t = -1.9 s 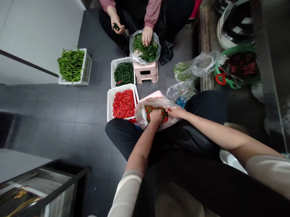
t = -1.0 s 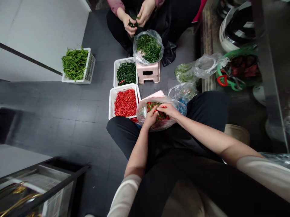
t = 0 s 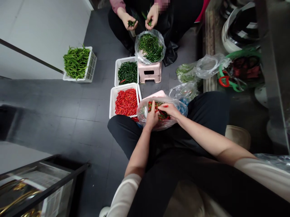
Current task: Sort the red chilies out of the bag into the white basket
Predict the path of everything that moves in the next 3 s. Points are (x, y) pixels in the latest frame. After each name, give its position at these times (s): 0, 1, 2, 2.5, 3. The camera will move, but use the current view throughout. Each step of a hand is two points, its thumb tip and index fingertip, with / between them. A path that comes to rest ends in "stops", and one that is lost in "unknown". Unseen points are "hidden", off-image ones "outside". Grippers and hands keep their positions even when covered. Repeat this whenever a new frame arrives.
handful of red chilies: (164, 107) (162, 107) (165, 109) (165, 113) (171, 100)
left hand: (159, 113)/(153, 102) (160, 113)/(154, 103) (157, 112)/(156, 106) (161, 113)/(159, 104) (161, 112)/(159, 104)
right hand: (158, 108)/(159, 110) (158, 110)/(158, 112) (159, 109)/(161, 111) (160, 108)/(163, 109) (165, 102)/(167, 105)

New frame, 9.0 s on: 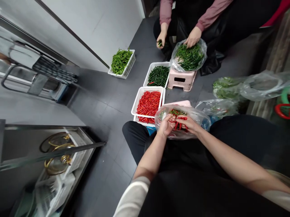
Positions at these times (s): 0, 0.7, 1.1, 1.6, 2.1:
clear plastic bag of red chilies: (179, 121) (173, 122) (178, 121) (178, 121) (180, 123)
handful of red chilies: (181, 122) (146, 99) hidden hidden hidden
left hand: (172, 115)/(172, 116) (175, 133)/(179, 132) (181, 138)/(183, 138) (175, 124)/(176, 121) (178, 116)/(178, 118)
right hand: (176, 120)/(177, 121) (145, 95)/(147, 95) (182, 123)/(185, 122) (182, 123)/(184, 123) (184, 121)/(183, 122)

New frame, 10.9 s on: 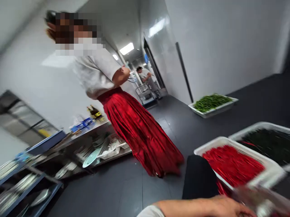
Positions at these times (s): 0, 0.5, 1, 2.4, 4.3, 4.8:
clear plastic bag of red chilies: (263, 204) outside outside outside outside outside

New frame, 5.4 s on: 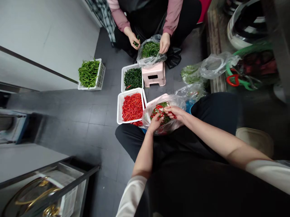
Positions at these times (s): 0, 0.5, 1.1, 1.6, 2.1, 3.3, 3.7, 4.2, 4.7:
handful of red chilies: (171, 114) (165, 110) (169, 108) (174, 112) (126, 105) hidden hidden hidden hidden
left hand: (164, 117)/(165, 115) (166, 117)/(165, 113) (163, 117)/(162, 117) (160, 118)/(160, 119) (160, 121)/(160, 119) (164, 116)/(163, 119) (166, 120)/(164, 122) (160, 116)/(159, 118) (165, 117)/(165, 122)
right hand: (162, 110)/(167, 112) (161, 113)/(163, 113) (165, 107)/(168, 107) (169, 108)/(173, 106) (124, 98)/(126, 97) (163, 109)/(166, 109) (163, 112)/(165, 111) (164, 113)/(165, 114) (163, 110)/(166, 112)

